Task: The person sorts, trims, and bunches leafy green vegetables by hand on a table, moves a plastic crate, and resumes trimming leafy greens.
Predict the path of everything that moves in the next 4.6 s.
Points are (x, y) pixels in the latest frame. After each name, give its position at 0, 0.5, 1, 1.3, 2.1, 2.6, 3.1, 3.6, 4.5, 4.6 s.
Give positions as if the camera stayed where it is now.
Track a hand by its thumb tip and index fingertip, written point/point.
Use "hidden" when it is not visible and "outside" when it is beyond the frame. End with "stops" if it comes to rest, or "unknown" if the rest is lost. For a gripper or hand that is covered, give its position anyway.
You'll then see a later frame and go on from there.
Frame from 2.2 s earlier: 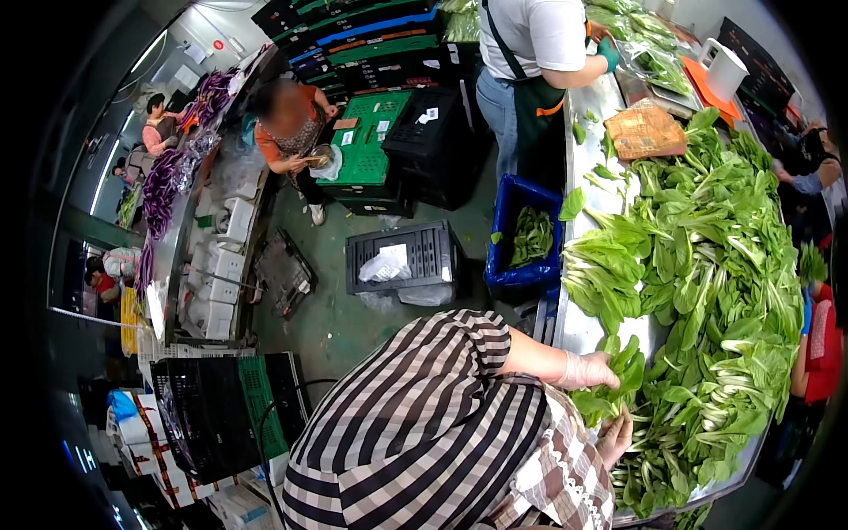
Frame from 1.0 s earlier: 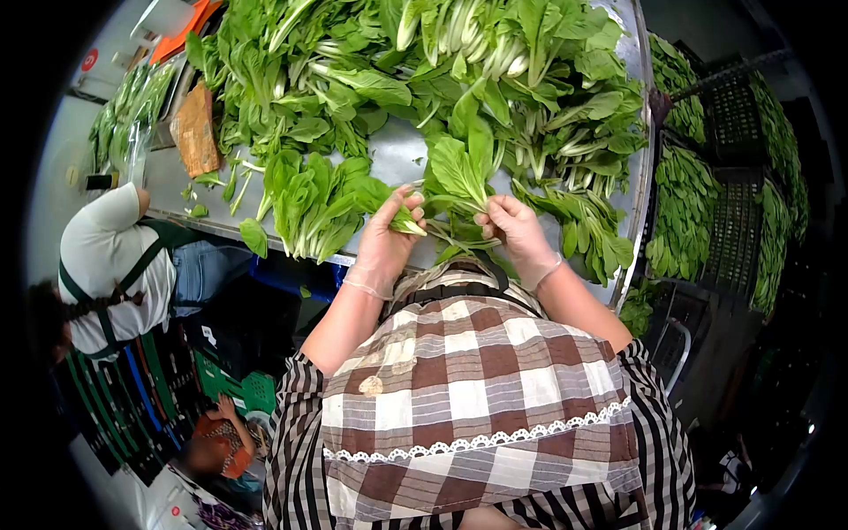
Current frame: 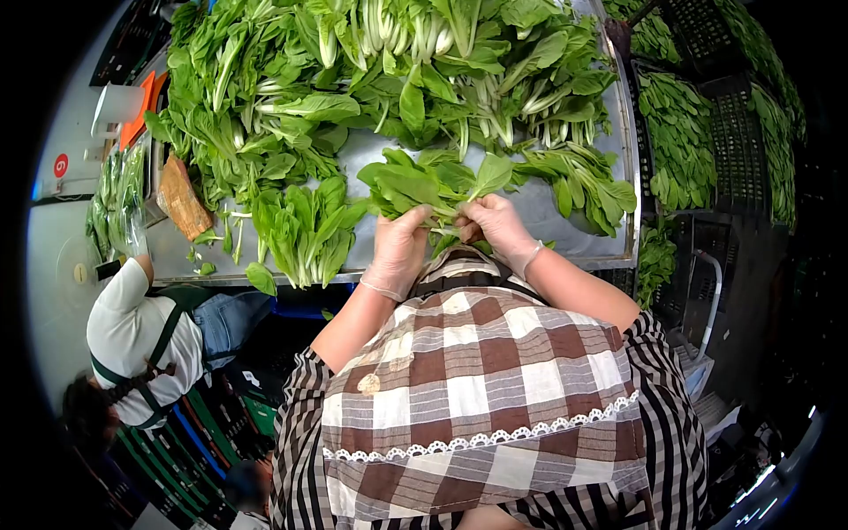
bunch of leafy greens: (400, 189) (409, 189) (417, 191) (413, 194) (413, 202) (415, 198) (403, 194) (414, 199) stops
handful of loose green leaves: (580, 180) (580, 180) (560, 171) (563, 177) (540, 190) stops
left hand: (423, 206)/(417, 183) (427, 208)/(421, 185) (436, 204)/(437, 196) (432, 208)/(433, 201) (430, 213)/(432, 206) (432, 206)/(439, 195) (415, 207)/(422, 205) (426, 211)/(436, 204) (422, 210)/(433, 205) (418, 211)/(427, 205)
right hand: (461, 202)/(461, 206) (445, 219)/(445, 225) (587, 184)/(594, 164) (605, 193)/(607, 176) (550, 196)/(566, 190) (544, 208)/(525, 203) (512, 206)/(520, 207) (554, 201)/(554, 202) (503, 212)/(520, 208) (508, 211)/(516, 208)

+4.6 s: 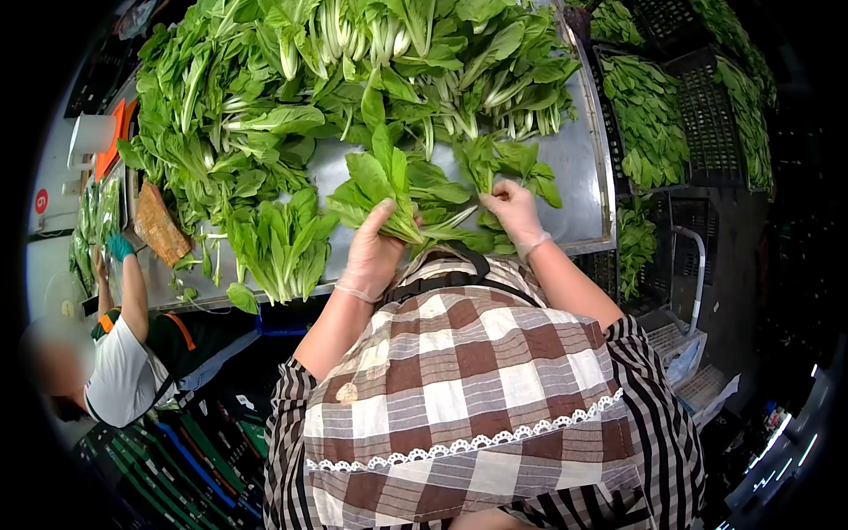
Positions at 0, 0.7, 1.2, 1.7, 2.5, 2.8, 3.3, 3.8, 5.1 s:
bunch of leafy greens: (379, 191) (376, 189) (366, 182) (360, 186) (288, 237) (281, 234) (286, 229) (286, 229) hidden
handful of loose green leaves: (519, 167) (519, 167) (519, 167) (519, 167) (519, 167) (492, 157) (490, 166) stops
left hand: (387, 203)/(397, 197) (392, 212)/(400, 195) (384, 200)/(382, 187) (374, 198)/(375, 190) (277, 251)/(244, 248) (275, 255)/(233, 251) (359, 267)/(350, 247) (364, 259)/(356, 241) (416, 208)/(411, 199)
right hand: (481, 198)/(489, 195) (423, 208)/(418, 209) (405, 215)/(406, 213) (415, 206)/(417, 205) (506, 195)/(506, 189) (518, 169)/(520, 157) (537, 221)/(538, 207) (569, 217)/(572, 214) (540, 203)/(545, 197)

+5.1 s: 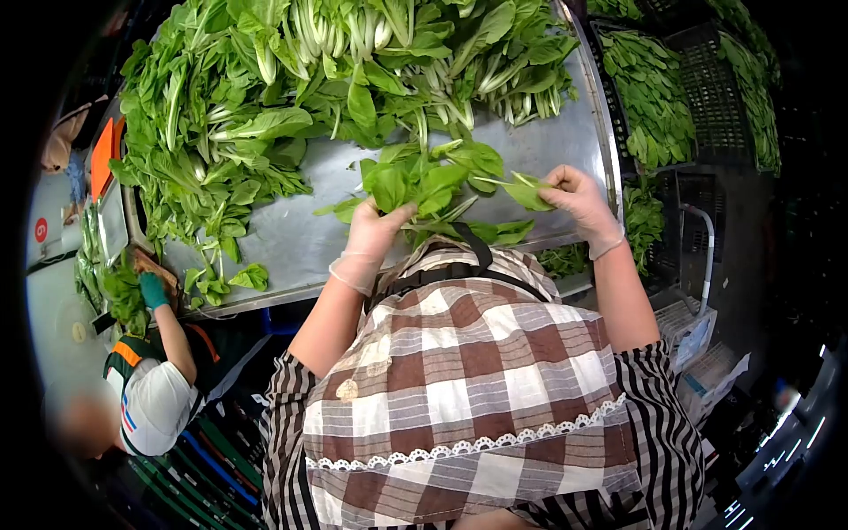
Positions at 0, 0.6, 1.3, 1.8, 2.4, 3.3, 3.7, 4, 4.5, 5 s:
handful of loose green leaves: (466, 162) (466, 162) (466, 162) (412, 154) (536, 176) hidden hidden hidden hidden hidden
small bunch of bok choy leaves: (390, 188) (432, 182) (320, 217) (394, 199) (369, 202) (446, 178) (404, 196) (392, 204) (398, 182) (374, 181)
left hand: (411, 206)/(406, 196) (465, 219)/(469, 210) (344, 217)/(335, 202) (399, 214)/(398, 192) (397, 205)/(392, 190) (473, 194)/(466, 172) (413, 199)/(419, 181) (402, 201)/(408, 188) (386, 169)/(408, 160) (354, 199)/(379, 182)
right hand: (541, 192)/(547, 186) (492, 212)/(480, 192) (517, 229)/(525, 170) (425, 191)/(390, 165) (521, 173)/(512, 159) (628, 235)/(651, 220) (501, 188)/(504, 183) (613, 224)/(613, 218) (477, 207)/(472, 190) (398, 213)/(395, 235)

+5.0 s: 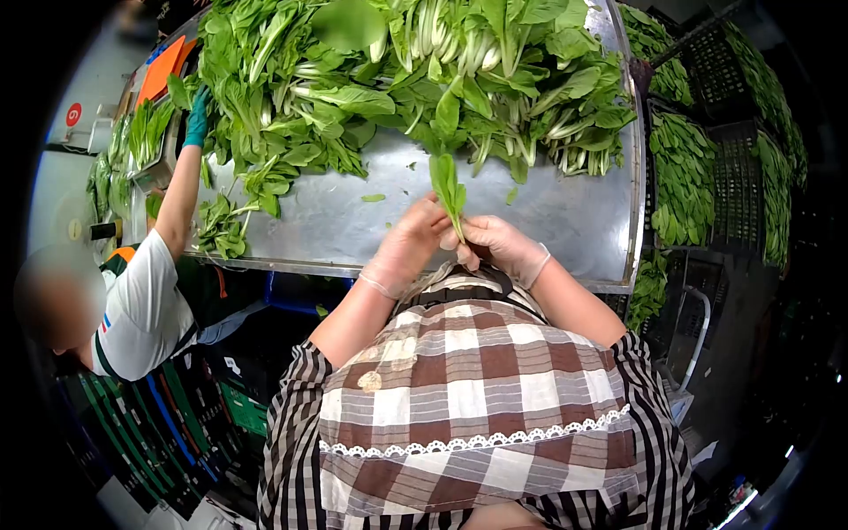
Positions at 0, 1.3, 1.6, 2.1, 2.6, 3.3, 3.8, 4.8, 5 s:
small bunch of bok choy leaves: (448, 189) (421, 200) (407, 191) (435, 159) (411, 167) (380, 187) (418, 128) (395, 189) (389, 190)
slender bok choy stalk: hidden hidden hidden hidden hidden (494, 25) (542, 85) (437, 180) (437, 186)
left hand: (430, 199)/(450, 191) (437, 201)/(444, 198) (424, 192)/(431, 186) (457, 170)/(460, 148) (444, 191)/(446, 172) (415, 202)/(420, 184) (458, 153)/(458, 141) (434, 202)/(419, 189) (425, 207)/(419, 197)
right hand: (461, 224)/(449, 242) (520, 98)/(534, 98) (520, 74)/(523, 78) (501, 192)/(487, 192) (466, 223)/(462, 224) (495, 67)/(510, 70) (538, 131)/(544, 133) (451, 235)/(462, 229) (457, 232)/(464, 233)

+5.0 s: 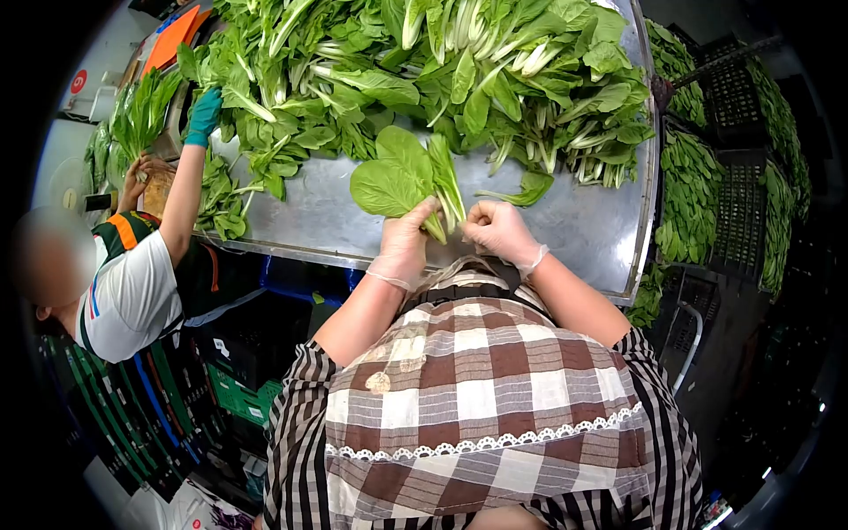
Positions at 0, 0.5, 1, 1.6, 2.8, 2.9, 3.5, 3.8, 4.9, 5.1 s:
small bunch of bok choy leaves: (396, 179) (388, 183) (384, 188) (409, 182) (410, 188) (412, 186) (323, 228) (336, 222) (344, 199) (337, 226)
bunch of broad-leaved bok choy: hidden hidden hidden hidden hidden hidden hidden hidden (644, 51) (567, 70)
left hand: (431, 199)/(426, 188) (420, 209)/(415, 195) (410, 204)/(410, 191) (439, 209)/(436, 195) (429, 222)/(429, 204) (430, 219)/(430, 204) (357, 246)/(348, 234) (365, 252)/(363, 244) (396, 198)/(379, 165) (494, 202)/(491, 151)
right hand: (461, 227)/(469, 229) (469, 228)/(473, 229) (458, 228)/(469, 228) (459, 224)/(471, 219) (436, 249)/(443, 243) (432, 243)/(437, 244) (414, 234)/(410, 218) (458, 226)/(437, 197) (609, 102)/(613, 107) (537, 174)/(557, 166)

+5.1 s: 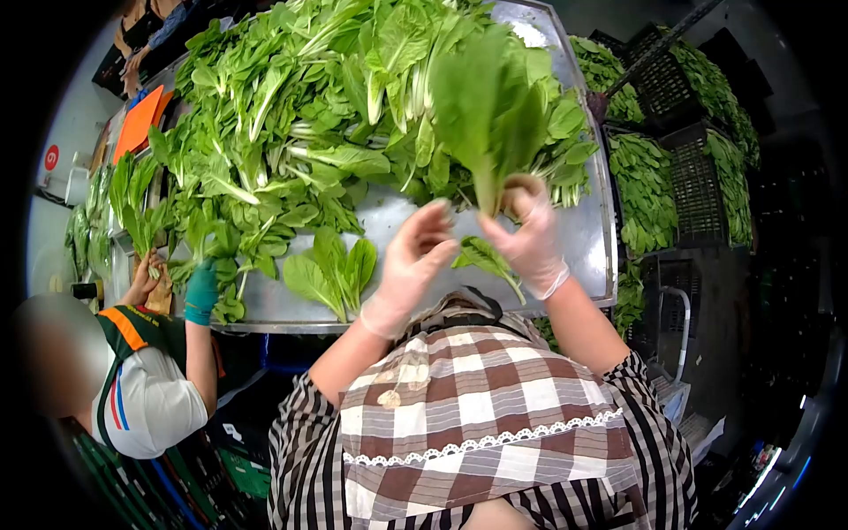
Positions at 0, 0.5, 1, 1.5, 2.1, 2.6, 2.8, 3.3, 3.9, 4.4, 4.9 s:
bunch of broad-leaved bok choy: (488, 119) (394, 209) (407, 208) (407, 219) (375, 257) (365, 241) (355, 243) (406, 203) (368, 227) (347, 232) (293, 241)
small bok choy sprig: hidden hidden hidden hidden hidden hidden hidden hidden (417, 193) (397, 211) (393, 219)
left hand: (453, 244)/(443, 203) (423, 241)/(419, 232) (433, 252)/(425, 245) (427, 268)/(430, 250) (431, 268)/(436, 256) (423, 252)/(427, 241) (415, 252)/(419, 239) (448, 244)/(447, 228) (401, 257)/(409, 250) (367, 258)/(383, 253) (307, 258)/(326, 238)
right hand: (483, 213)/(497, 202) (458, 259)/(465, 251) (439, 262)/(445, 257) (439, 277)/(430, 272) (443, 263)/(438, 257) (469, 118)/(466, 134) (488, 120)/(480, 126) (446, 259)/(460, 243) (441, 182)/(435, 161) (396, 253)/(393, 238) (402, 245)/(408, 246)

